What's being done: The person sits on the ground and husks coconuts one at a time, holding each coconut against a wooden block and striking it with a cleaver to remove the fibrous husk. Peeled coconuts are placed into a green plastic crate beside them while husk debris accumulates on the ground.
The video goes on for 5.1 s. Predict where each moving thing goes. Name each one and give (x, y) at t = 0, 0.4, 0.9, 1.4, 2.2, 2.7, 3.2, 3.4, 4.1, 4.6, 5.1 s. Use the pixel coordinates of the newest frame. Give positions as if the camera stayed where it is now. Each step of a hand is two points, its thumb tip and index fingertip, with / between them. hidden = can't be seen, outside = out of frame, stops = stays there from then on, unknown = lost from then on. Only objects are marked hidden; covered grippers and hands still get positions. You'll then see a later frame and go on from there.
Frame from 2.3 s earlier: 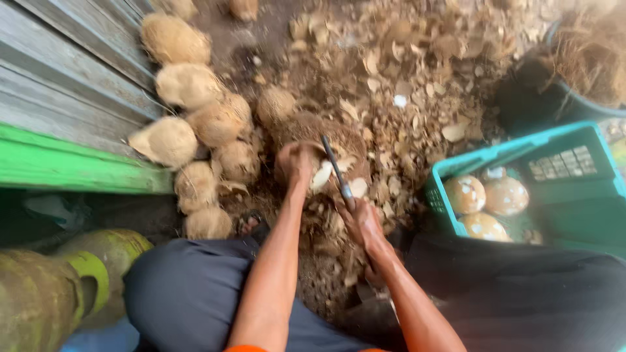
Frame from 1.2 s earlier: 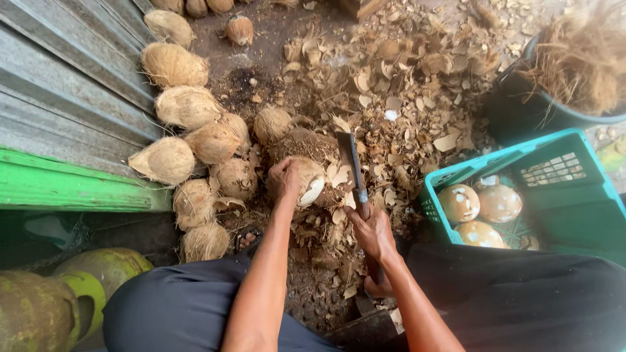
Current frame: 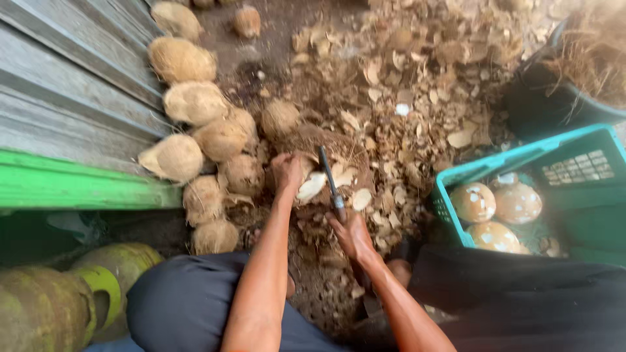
partly shelled coconut: (303, 179) (302, 179) (312, 177) (304, 175) (304, 176) (308, 179) (311, 175) (310, 176) (307, 176) (314, 175) (318, 176)
cleaver with dark blade: (334, 191) (340, 190) (368, 173) (341, 189) (338, 188) (347, 188) (349, 185) (349, 188) (345, 189) (354, 184) (354, 190)
left hand: (298, 148)/(299, 162) (296, 150)/(298, 165) (317, 160)/(308, 152) (301, 150)/(297, 152) (299, 151)/(298, 158) (300, 155)/(299, 158) (303, 160)/(301, 157) (304, 157)/(302, 159) (304, 159)/(302, 160) (313, 159)/(299, 147) (316, 156)/(302, 152)
right hand: (328, 209)/(342, 226) (330, 212)/(334, 211) (355, 198)/(361, 208) (334, 212)/(344, 228) (332, 207)/(339, 223) (339, 206)/(348, 221) (341, 207)/(349, 224) (342, 205)/(345, 212) (339, 210)/(344, 218) (344, 211)/(359, 224) (347, 208)/(359, 226)

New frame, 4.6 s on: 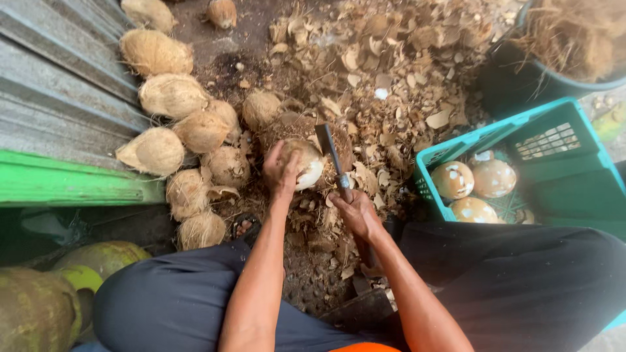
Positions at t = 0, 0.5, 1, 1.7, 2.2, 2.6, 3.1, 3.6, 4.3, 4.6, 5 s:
partly shelled coconut: (299, 164) (303, 166) (295, 168) (290, 166) (287, 170) (290, 173) (292, 173) (286, 172) (288, 168) stops
cleaver with dark blade: (339, 171) (339, 176) (332, 171) (333, 179) (348, 155) (329, 177) (333, 172) (325, 181) (355, 160) (351, 159) (334, 170)
left hand: (298, 148)/(283, 137) (300, 146)/(286, 143) (297, 148)/(285, 146) (285, 145)/(279, 148) (283, 152)/(265, 144) (288, 150)/(271, 154) (290, 154)/(270, 152) (279, 154)/(268, 155) (282, 143)/(274, 145) (284, 144)/(281, 152) (279, 141)/(279, 152)
right hand: (332, 198)/(346, 210) (334, 194)/(346, 211) (327, 191)/(338, 205) (331, 204)/(340, 218) (335, 184)/(348, 201) (322, 200)/(339, 214) (325, 195)/(340, 212) (325, 205)/(334, 211) (332, 189)/(341, 206) (332, 190)/(345, 208) (323, 195)/(339, 212)

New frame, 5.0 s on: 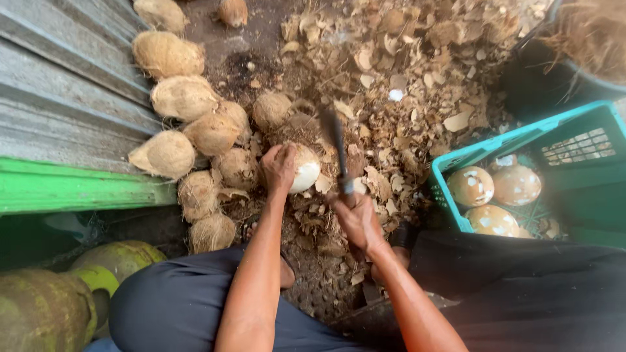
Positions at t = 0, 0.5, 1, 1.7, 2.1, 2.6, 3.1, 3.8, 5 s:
cleaver with dark blade: (344, 173) (334, 185) (345, 172) (338, 183) (334, 182) (340, 180) (360, 163) (335, 182) (353, 172)
left hand: (289, 143)/(289, 153) (304, 151)/(286, 145) (291, 150)/(292, 155) (293, 152)/(296, 160) (292, 151)/(295, 161) (291, 151)/(293, 155) (294, 149)/(287, 156) (293, 148)/(294, 159) (297, 151)/(295, 162)
right hand: (333, 199)/(349, 216) (331, 212)/(346, 196) (341, 200)/(354, 207) (331, 201)/(344, 216) (336, 202)/(335, 207) (343, 202)/(353, 206) (343, 193)/(354, 211) (335, 206)/(343, 215) (339, 201)/(354, 217)

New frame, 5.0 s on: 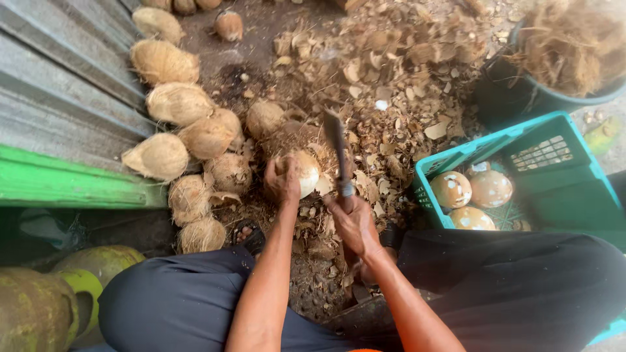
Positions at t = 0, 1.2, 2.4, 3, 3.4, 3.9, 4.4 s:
cleaver with dark blade: (343, 174) (335, 182) (332, 184) (349, 176) (343, 180) (356, 169) (328, 176)
left hand: (289, 156)/(286, 167) (291, 151)/(278, 155) (286, 154)/(285, 169) (288, 156)/(274, 158) (283, 156)/(277, 161) (293, 160)/(270, 154) (279, 150)/(280, 161)
right hand: (330, 201)/(345, 217) (332, 206)/(346, 220) (329, 208)/(337, 223) (330, 197)/(337, 212) (335, 205)/(348, 218) (345, 196)/(353, 199) (325, 203)/(342, 217)

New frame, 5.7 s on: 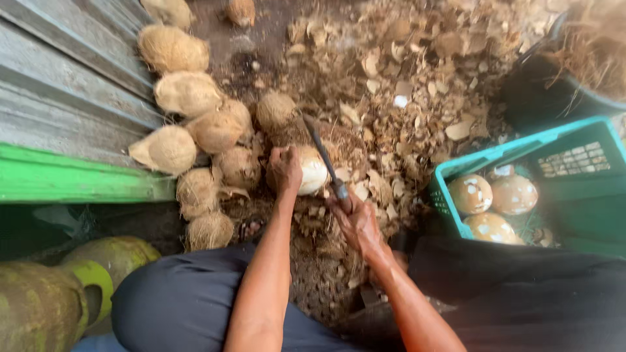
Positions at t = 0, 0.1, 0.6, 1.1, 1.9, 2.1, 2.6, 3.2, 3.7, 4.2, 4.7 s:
cleaver with dark blade: (334, 176) (337, 180) (337, 182) (343, 175) (339, 187) (355, 172) (342, 177) (356, 171) (348, 174) (356, 170) (337, 186)
left hand: (293, 147)/(289, 157) (295, 147)/(291, 156) (301, 145)/(296, 153) (294, 146)/(291, 154) (308, 152)/(291, 145) (304, 155)/(288, 137) (297, 142)/(290, 146) (304, 140)/(304, 142) (300, 142)/(302, 147) (294, 146)/(294, 150) (298, 144)/(295, 145)
right hand: (332, 203)/(339, 212) (336, 202)/(339, 214) (334, 206)/(348, 219) (336, 204)/(350, 216) (333, 205)/(338, 203) (347, 201)/(353, 210) (337, 204)/(354, 217) (345, 198)/(359, 216) (342, 200)/(353, 217) (342, 195)/(355, 211) (339, 199)/(347, 217)

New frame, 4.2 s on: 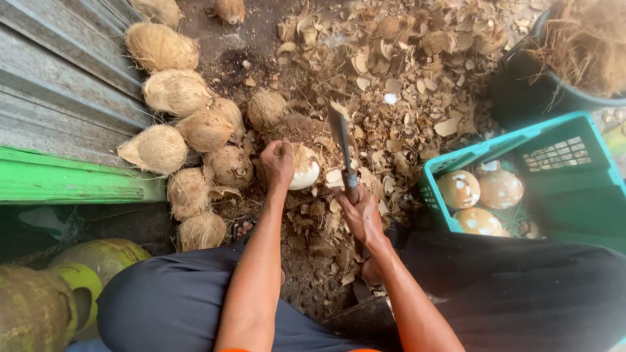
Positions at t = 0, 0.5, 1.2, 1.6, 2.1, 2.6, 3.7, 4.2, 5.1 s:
cleaver with dark blade: (348, 167) (329, 183) (334, 181) (329, 188) (339, 176) (336, 185) (334, 179) (331, 181) (336, 183)
left hand: (286, 145)/(286, 149) (290, 143)/(287, 143) (289, 144)/(287, 142) (288, 151)/(274, 156) (284, 153)/(278, 153) (284, 153)/(283, 150) (291, 164)/(281, 157) (291, 163)/(277, 156) (302, 167)/(277, 161)
right hand: (335, 192)/(348, 208) (332, 197)/(340, 214) (330, 205)/(342, 217) (323, 216)/(336, 223) (330, 199)/(341, 217) (330, 216)/(337, 220) (328, 206)/(343, 222) (331, 213)/(342, 220) (335, 217)/(342, 228)

